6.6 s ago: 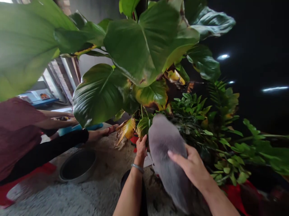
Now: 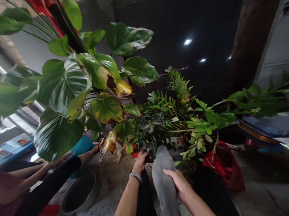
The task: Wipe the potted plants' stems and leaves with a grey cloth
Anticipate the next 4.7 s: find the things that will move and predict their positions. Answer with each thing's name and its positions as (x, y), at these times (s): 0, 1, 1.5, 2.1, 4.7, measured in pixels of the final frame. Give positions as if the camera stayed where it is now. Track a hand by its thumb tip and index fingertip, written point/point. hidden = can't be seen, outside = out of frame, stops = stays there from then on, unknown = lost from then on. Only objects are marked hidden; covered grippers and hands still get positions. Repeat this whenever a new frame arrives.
grey cloth: (164, 179) (160, 174) (171, 154) (170, 161) (149, 156)
left hand: (152, 150)/(149, 151) (153, 151)/(152, 150) (153, 153)/(149, 153) (153, 153)/(151, 152) (140, 147)/(142, 148)
right hand: (166, 166)/(165, 166) (155, 162)/(153, 161) (169, 146)/(169, 149) (171, 151)/(169, 154) (148, 151)/(147, 151)

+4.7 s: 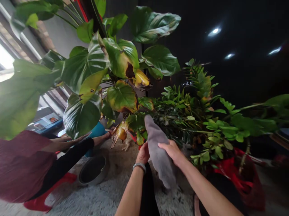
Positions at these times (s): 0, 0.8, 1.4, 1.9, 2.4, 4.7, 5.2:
grey cloth: (159, 151) (194, 172) (198, 149) (192, 153) (185, 190) (161, 172) (159, 168)
left hand: (149, 141)/(151, 142) (152, 142)/(153, 142) (155, 142)/(155, 143) (156, 145)/(156, 145) (133, 145)/(132, 147) unknown
right hand: (159, 146)/(157, 146) (194, 162)/(188, 156) (200, 148)/(196, 144) (192, 149)/(192, 146) (187, 182)/(184, 183) (155, 156)/(153, 155) (158, 161)/(155, 160)

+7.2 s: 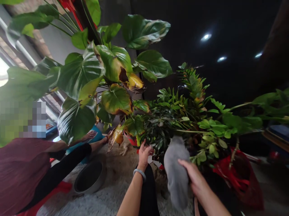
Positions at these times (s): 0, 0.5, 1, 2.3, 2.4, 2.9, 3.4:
grey cloth: (177, 169) (160, 166) (162, 169) (180, 169) (185, 139) (185, 148) (180, 187)
left hand: (151, 145)/(148, 141) (152, 143)/(150, 151) (154, 144)/(151, 151) (154, 147)/(153, 152) (155, 146)/(154, 152) (155, 147)/(153, 152) (136, 151)/(135, 148)
right hand: (178, 159)/(177, 160) (159, 156)/(156, 154) (160, 159)/(159, 158) (180, 155)/(180, 155) (185, 138)/(186, 138) (184, 142)/(184, 141) (181, 181)/(178, 179)

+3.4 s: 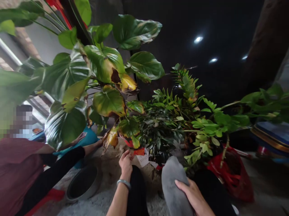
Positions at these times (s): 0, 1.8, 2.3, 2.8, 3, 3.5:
grey cloth: (176, 187) (140, 151) (145, 156) (149, 161) (161, 183) (172, 177)
right hand: (177, 180)/(174, 179) (139, 144)/(138, 144) unknown

